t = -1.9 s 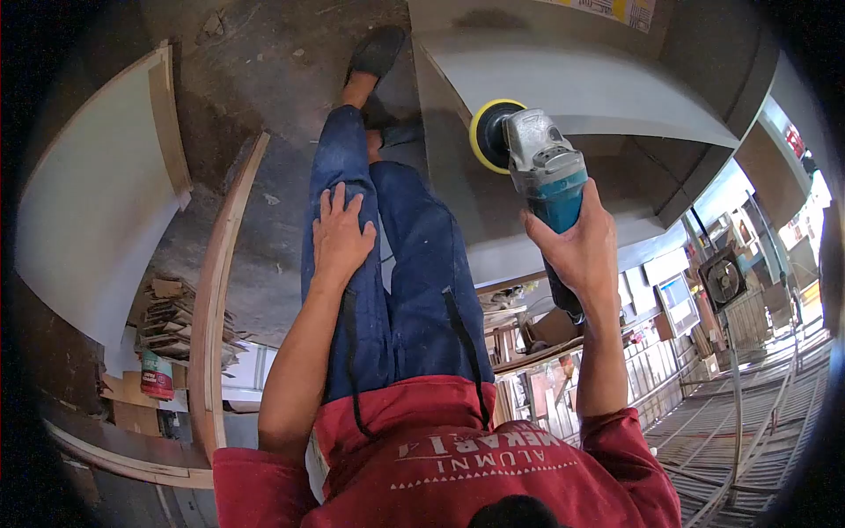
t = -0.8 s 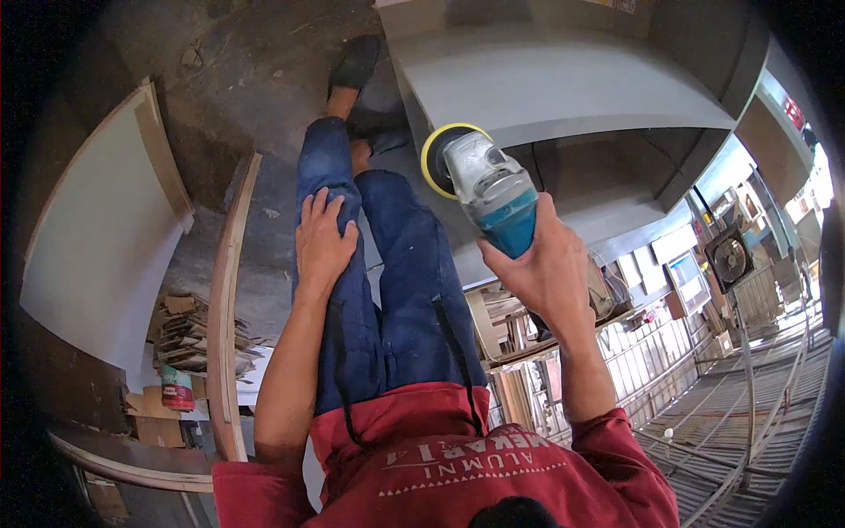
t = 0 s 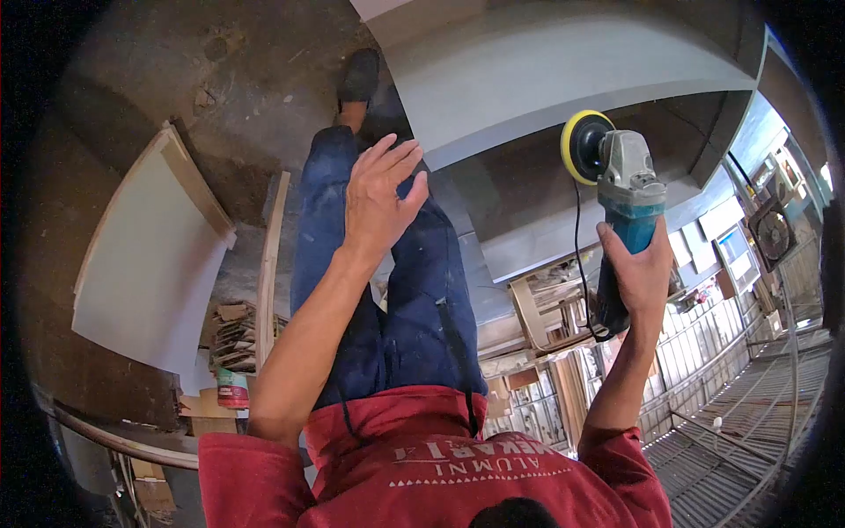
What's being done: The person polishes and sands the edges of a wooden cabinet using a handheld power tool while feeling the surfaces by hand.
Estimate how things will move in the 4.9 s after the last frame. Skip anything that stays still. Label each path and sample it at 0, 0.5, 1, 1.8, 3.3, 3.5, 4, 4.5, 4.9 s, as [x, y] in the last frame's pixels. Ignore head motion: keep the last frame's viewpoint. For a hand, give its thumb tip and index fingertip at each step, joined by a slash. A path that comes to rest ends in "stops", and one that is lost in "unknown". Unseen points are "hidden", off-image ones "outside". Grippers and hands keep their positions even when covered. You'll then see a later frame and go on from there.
teal angle grinder with yellow sanding pad: [632, 211] [619, 232] [629, 236] [665, 256] [760, 184] [761, 176] [608, 239] [668, 305] [647, 304]
left hand: [418, 174]/[420, 150] [451, 144]/[448, 120] [470, 138]/[465, 129] [408, 251]/[365, 224] [391, 225]/[350, 198] [383, 218]/[347, 193] [288, 224]/[276, 212] [534, 180]/[534, 131] [634, 133]/[633, 93]
right hand: [605, 227]/[630, 207] [592, 246]/[617, 226] [602, 257]/[633, 234] [643, 301]/[684, 271] [746, 200]/[754, 198] [751, 187]/[756, 184] [603, 282]/[650, 247] [649, 328]/[677, 311] [633, 320]/[650, 308]

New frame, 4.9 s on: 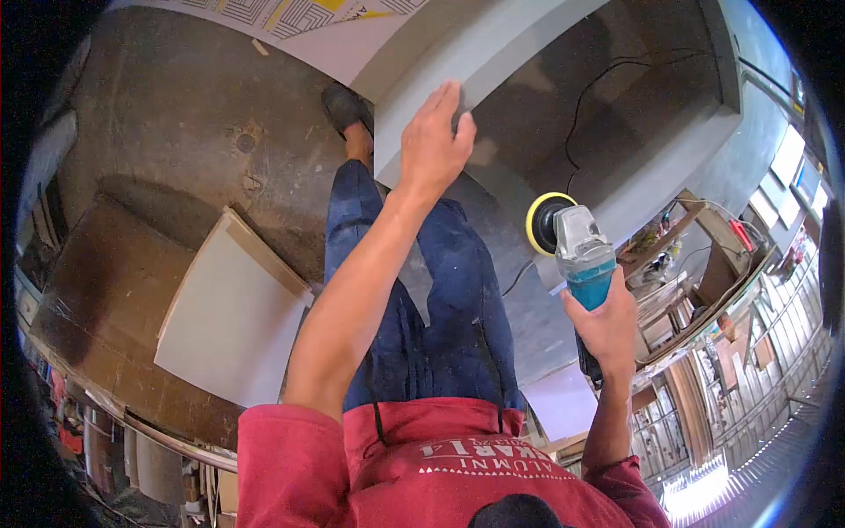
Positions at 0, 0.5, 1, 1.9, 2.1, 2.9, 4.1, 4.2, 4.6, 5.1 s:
teal angle grinder with yellow sanding pad: [588, 271] [587, 260] [625, 288] [758, 115] hidden hidden [667, 365] [651, 361] [621, 354] [647, 335]
left hand: [466, 115]/[454, 82] [390, 193]/[387, 165] [327, 280]/[328, 255] [569, 83]/[551, 59] [560, 60]/[531, 25] [552, 57]/[509, 18] [665, 39]/[668, 7] [700, 16]/outside [661, 3]/outside [579, 146]/[574, 79]
right hand: [567, 292]/[599, 275] [566, 285]/[602, 265] [603, 330]/[659, 287] [752, 157]/[777, 138] unknown

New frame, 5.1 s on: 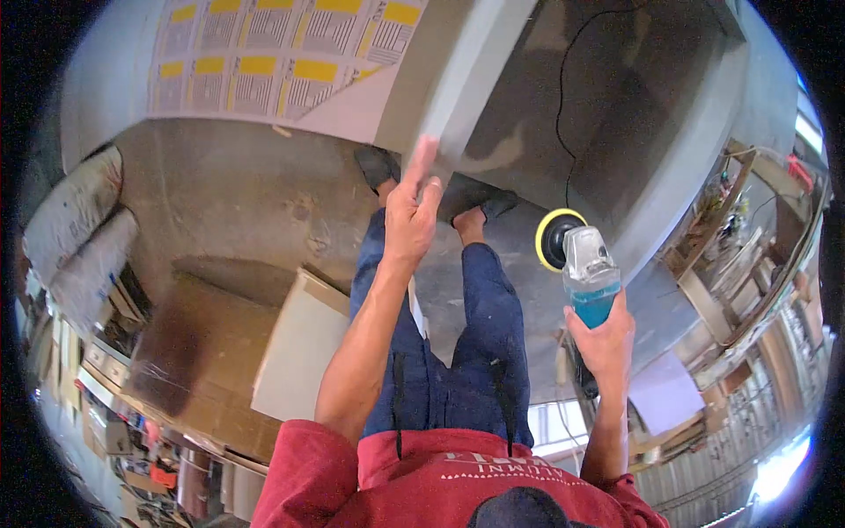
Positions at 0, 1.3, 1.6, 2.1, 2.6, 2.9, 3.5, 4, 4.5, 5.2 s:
teal angle grinder with yellow sanding pad: [591, 293] [435, 258] [467, 204] [428, 272] [505, 116] outside outside [457, 193] [433, 294] [586, 320]
right hand: [571, 309]/[601, 288] [434, 287]/[450, 251] [460, 240]/[485, 203] [430, 299]/[442, 261] [499, 156]/[531, 114] [540, 37]/[573, 5] outside [463, 230]/[477, 182] [433, 324]/[446, 283] [567, 339]/[599, 323]

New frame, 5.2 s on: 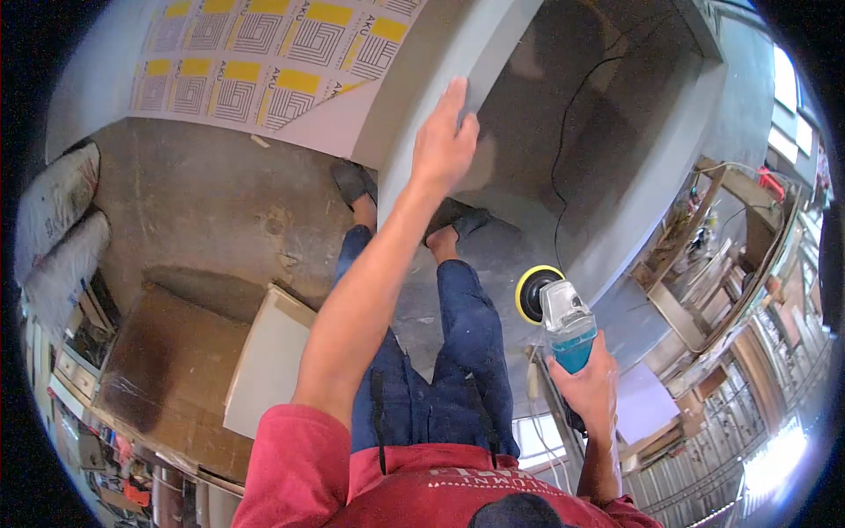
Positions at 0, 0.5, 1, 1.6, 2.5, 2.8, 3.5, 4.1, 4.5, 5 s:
teal angle grinder with yellow sanding pad: [570, 339] [569, 340] [570, 338] [572, 340] [502, 304] [443, 302] [500, 200] [424, 319] [453, 285] [561, 81]
left hand: [471, 116]/[458, 81] [379, 267]/[371, 246] [408, 248]/[390, 220] [451, 96]/[441, 67] [336, 304]/[335, 283] [361, 334]/[347, 311] [359, 333]/[347, 311] [362, 331]/[350, 310] [359, 331]/[348, 310] [357, 327]/[346, 307]
right hand: [552, 358]/[582, 341] [550, 357]/[577, 340] [552, 356]/[578, 336] [552, 359]/[582, 341] [481, 333]/[523, 299] [439, 331]/[462, 296] [486, 242]/[523, 200] [430, 347]/[441, 307] [449, 316]/[473, 277] [545, 126]/[588, 92]

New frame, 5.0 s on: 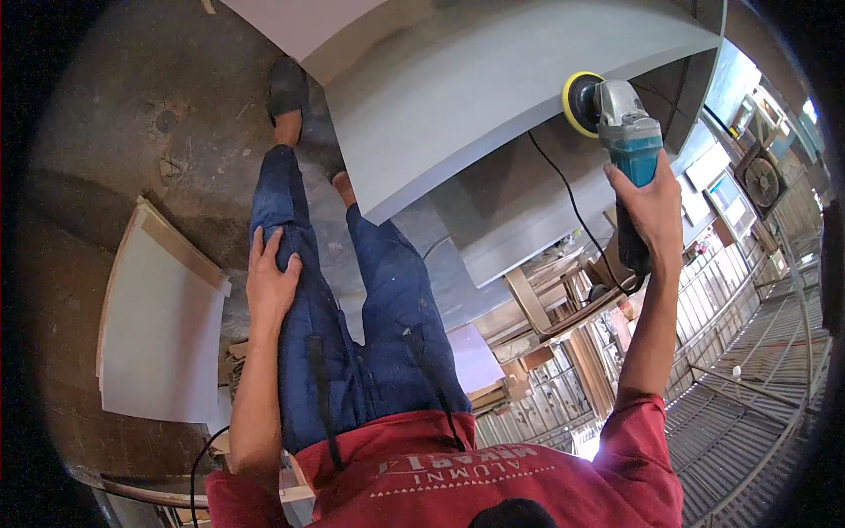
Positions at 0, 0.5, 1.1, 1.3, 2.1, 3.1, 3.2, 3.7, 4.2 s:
teal angle grinder with yellow sanding pad: [634, 148] [486, 235] [521, 303] [541, 301] [614, 234] [667, 113] [683, 104] [698, 90] [574, 176]
left hand: [292, 258]/[276, 230] [267, 250]/[248, 234] [412, 208]/[407, 164] [503, 148]/[505, 105] [485, 74]/[480, 55] [483, 68]/[459, 27] [484, 68]/[461, 26] [483, 68]/[461, 27] [209, 191]/[187, 173]
right hand: [610, 166]/[638, 161] [478, 261]/[516, 228] [507, 326]/[541, 307] [524, 322]/[554, 310] [600, 249]/[621, 243] [658, 134]/[679, 125] [675, 121]/[690, 114] [688, 104]/[696, 100] [572, 209]/[601, 177]

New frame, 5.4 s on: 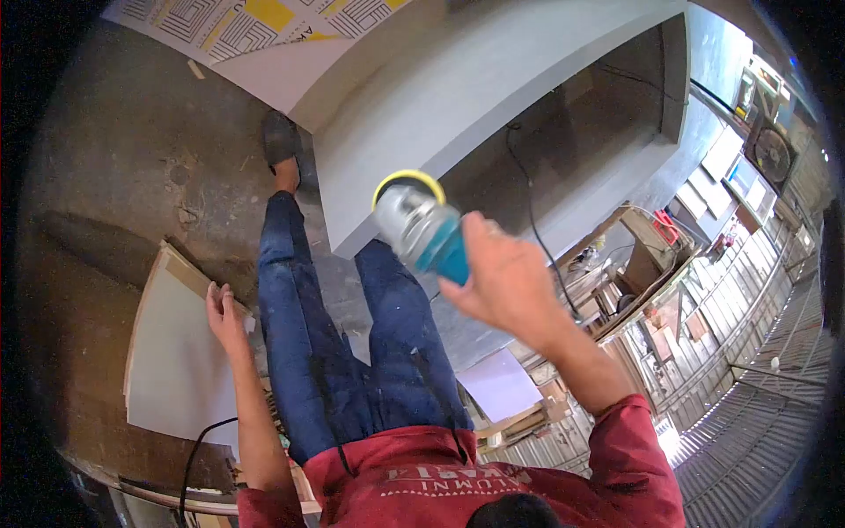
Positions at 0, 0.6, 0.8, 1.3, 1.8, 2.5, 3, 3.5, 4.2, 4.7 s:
teal angle grinder with yellow sanding pad: [440, 243] [525, 338] [506, 344] [499, 338] [492, 342] [486, 353] [505, 391] [463, 494] [366, 515] outside
left hand: [224, 293]/[214, 281] [481, 123]/[478, 85] [522, 73]/[520, 46] [332, 233]/[326, 208] [340, 242]/[340, 222] [382, 198]/[375, 168] [117, 113]/[123, 56] unknown
right hand: [449, 277]/[476, 234] [508, 350]/[530, 337] [491, 356]/[508, 345] [486, 352]/[503, 336] [477, 357]/[497, 338] [472, 370]/[490, 342] [494, 402]/[496, 376] [488, 500]/[475, 485] [399, 526]/[377, 508] outside

